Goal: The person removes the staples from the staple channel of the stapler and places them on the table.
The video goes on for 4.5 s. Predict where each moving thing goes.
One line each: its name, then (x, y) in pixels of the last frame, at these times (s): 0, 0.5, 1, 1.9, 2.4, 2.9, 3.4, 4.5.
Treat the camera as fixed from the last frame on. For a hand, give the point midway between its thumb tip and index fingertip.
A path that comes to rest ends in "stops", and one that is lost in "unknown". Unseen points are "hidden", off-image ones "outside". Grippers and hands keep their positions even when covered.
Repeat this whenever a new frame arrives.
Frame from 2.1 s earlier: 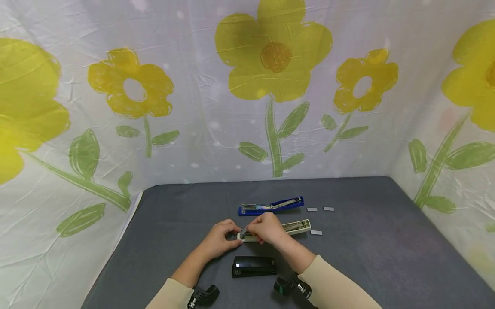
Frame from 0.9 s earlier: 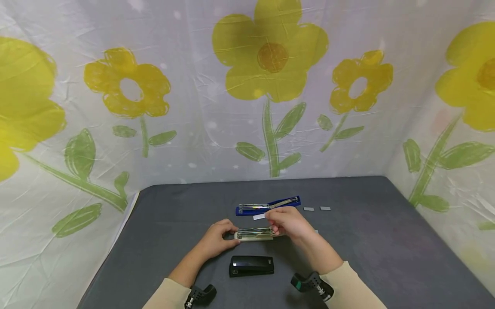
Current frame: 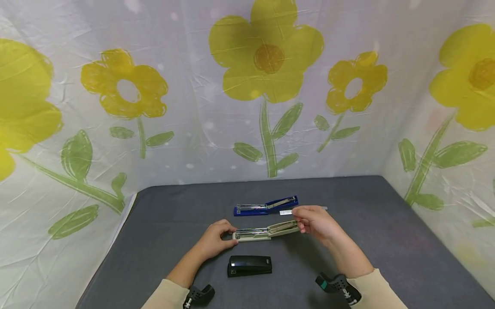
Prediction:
black stapler: (250, 266) (250, 266) (250, 266) (250, 266) (250, 266) (250, 266) (250, 266) (241, 262)
silver staple strip: (285, 212) (307, 212) (322, 220) (329, 230) stops
left hand: (235, 237) (235, 236) (235, 236) (235, 236) (235, 234) (226, 226) (226, 262) (231, 271)
right hand: (289, 215) (309, 214) (322, 221) (332, 234) (334, 232) (308, 228) (273, 241) (231, 264)

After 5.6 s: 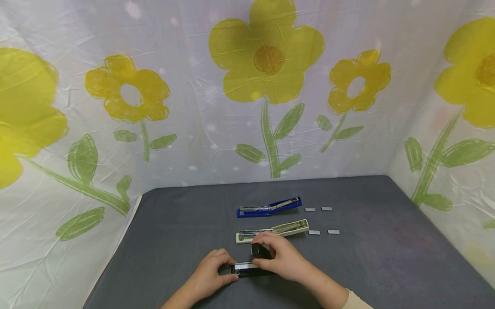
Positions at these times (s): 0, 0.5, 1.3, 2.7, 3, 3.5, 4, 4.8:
black stapler: (255, 264) (260, 265) (268, 264) (252, 274) stops
right hand: (247, 254) (262, 254) (290, 253) (262, 260) (254, 268) (252, 268) (255, 268) (248, 265)

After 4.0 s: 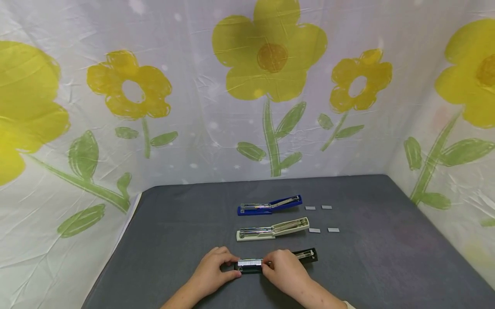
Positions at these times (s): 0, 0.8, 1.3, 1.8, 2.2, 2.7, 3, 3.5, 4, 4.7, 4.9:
silver staple strip: (256, 262) (253, 260) (259, 253) (266, 249) (277, 247) (301, 242) (311, 239) (323, 243) (324, 256) (322, 261) (322, 261)
right hand: (257, 266) (250, 262) (257, 253) (267, 248) (279, 246) (300, 243) (311, 242) (322, 246) (323, 258) (324, 262) (324, 262)

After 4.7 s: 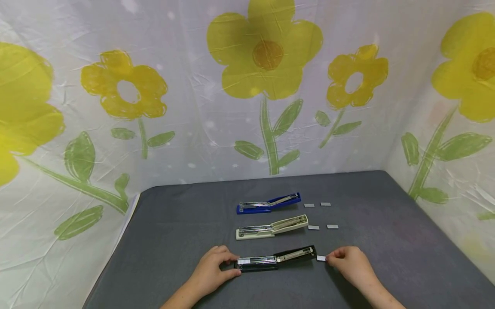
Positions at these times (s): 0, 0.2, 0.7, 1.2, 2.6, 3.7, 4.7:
right hand: (323, 259) (323, 259) (322, 246) (311, 235) (249, 254) (242, 261) (244, 256)

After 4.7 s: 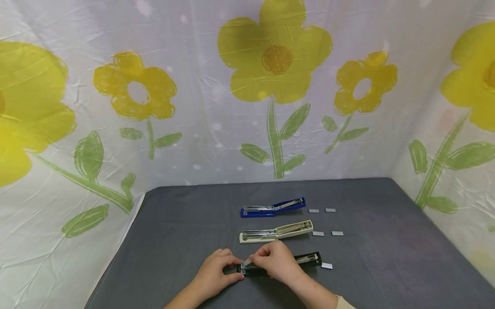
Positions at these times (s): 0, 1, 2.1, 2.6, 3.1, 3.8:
silver staple strip: (247, 263) (277, 245) (320, 245) (333, 253) (343, 260) (344, 265)
right hand: (247, 259) (276, 242) (321, 243) (333, 252) (343, 259) (345, 263)

